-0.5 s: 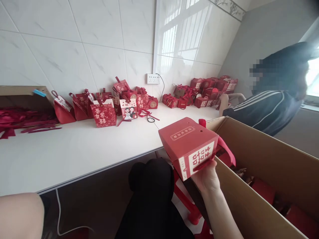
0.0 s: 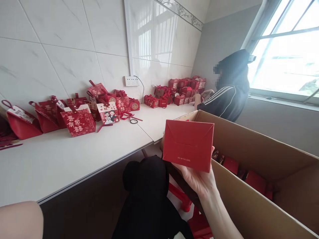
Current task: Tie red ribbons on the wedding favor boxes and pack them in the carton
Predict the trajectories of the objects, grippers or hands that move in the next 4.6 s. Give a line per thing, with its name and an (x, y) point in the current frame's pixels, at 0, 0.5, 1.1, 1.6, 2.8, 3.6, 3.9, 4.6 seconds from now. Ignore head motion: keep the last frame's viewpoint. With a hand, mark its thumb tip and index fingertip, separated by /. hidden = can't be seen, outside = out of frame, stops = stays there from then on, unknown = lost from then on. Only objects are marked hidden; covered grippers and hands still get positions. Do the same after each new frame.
red favor box with ribbon bow: (188, 145) (182, 155) (189, 159) (158, 144) (173, 141) (179, 138) stops
right hand: (214, 144)/(181, 138) (210, 155)/(179, 151) (218, 165)/(189, 156) (155, 158)/(170, 135) (179, 151)/(184, 135) (183, 150)/(192, 132) stops

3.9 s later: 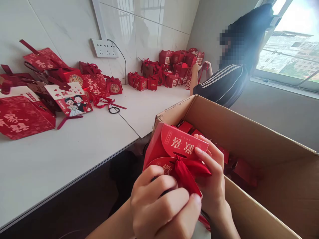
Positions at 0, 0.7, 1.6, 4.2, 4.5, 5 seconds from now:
red favor box with ribbon bow: (175, 156) (177, 156) (280, 163) hidden hidden hidden
red floral favor box with gold calligraphy: (23, 117) (23, 117) (23, 117) (23, 117) (23, 117) (33, 127)
left hand: (192, 192)/(198, 200) (191, 192)/(200, 201) (197, 158)/(199, 148) (62, 137)/(67, 132) (45, 141)/(50, 138) outside
right hand: (181, 167)/(198, 148) (182, 169)/(199, 150) (303, 168)/(255, 157) unknown

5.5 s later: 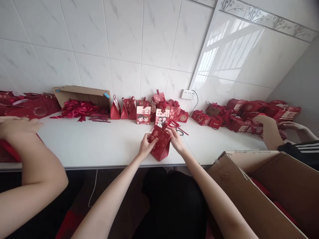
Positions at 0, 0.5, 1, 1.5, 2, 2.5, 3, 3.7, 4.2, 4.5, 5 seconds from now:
red floral favor box with gold calligraphy: (159, 143) (163, 143) (162, 142) (160, 133) (159, 133) (160, 133) (156, 134) stops
left hand: (158, 138)/(153, 136) (160, 144)/(157, 143) (153, 134)/(150, 134) (159, 122)/(158, 124) (158, 124)/(159, 124) (160, 126)/(160, 125) (157, 124)/(156, 125) (155, 124)/(157, 124) (156, 124)/(159, 122) (156, 124)/(159, 122) (156, 124)/(154, 121)
right hand: (167, 131)/(162, 129) (171, 132)/(172, 135) (170, 130)/(169, 133) (165, 124)/(163, 123) (164, 124)/(163, 124) (164, 126)/(164, 126) (160, 125)/(160, 126) stops

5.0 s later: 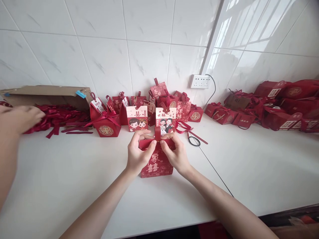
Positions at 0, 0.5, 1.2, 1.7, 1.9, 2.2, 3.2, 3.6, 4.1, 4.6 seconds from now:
red floral favor box with gold calligraphy: (156, 159) (157, 158) (157, 159) (157, 158) (157, 159) (157, 158) (156, 158) (174, 133) (173, 138) (158, 137)
left hand: (155, 140)/(151, 134) (156, 141)/(154, 136) (156, 141)/(156, 143) (158, 142)/(156, 142) (157, 142)/(156, 142) (157, 141)/(158, 142) (157, 142)/(158, 143) (162, 146)/(153, 128) (159, 148)/(151, 130) (151, 140)/(145, 125)
right hand: (162, 140)/(163, 143) (163, 141)/(163, 142) (162, 141)/(163, 142) (163, 141)/(163, 143) (163, 141)/(163, 142) (163, 143)/(163, 143) (162, 142)/(163, 143) (192, 123)/(193, 126) (186, 127)/(185, 122) (166, 135)/(164, 134)

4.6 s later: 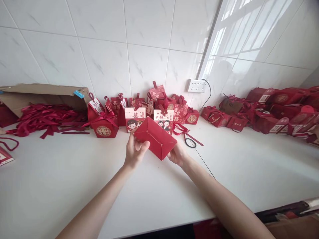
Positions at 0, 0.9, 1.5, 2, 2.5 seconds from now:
red floral favor box with gold calligraphy: (156, 138) (166, 141) (166, 141) (161, 137) outside
left hand: (149, 141)/(144, 127) (159, 157)/(154, 146) (159, 156)/(152, 148) (150, 147)/(146, 138) (183, 165)/(179, 169)
right hand: (163, 137)/(161, 136) (179, 128)/(178, 132) (177, 128)/(174, 131) (177, 132)/(172, 134) outside

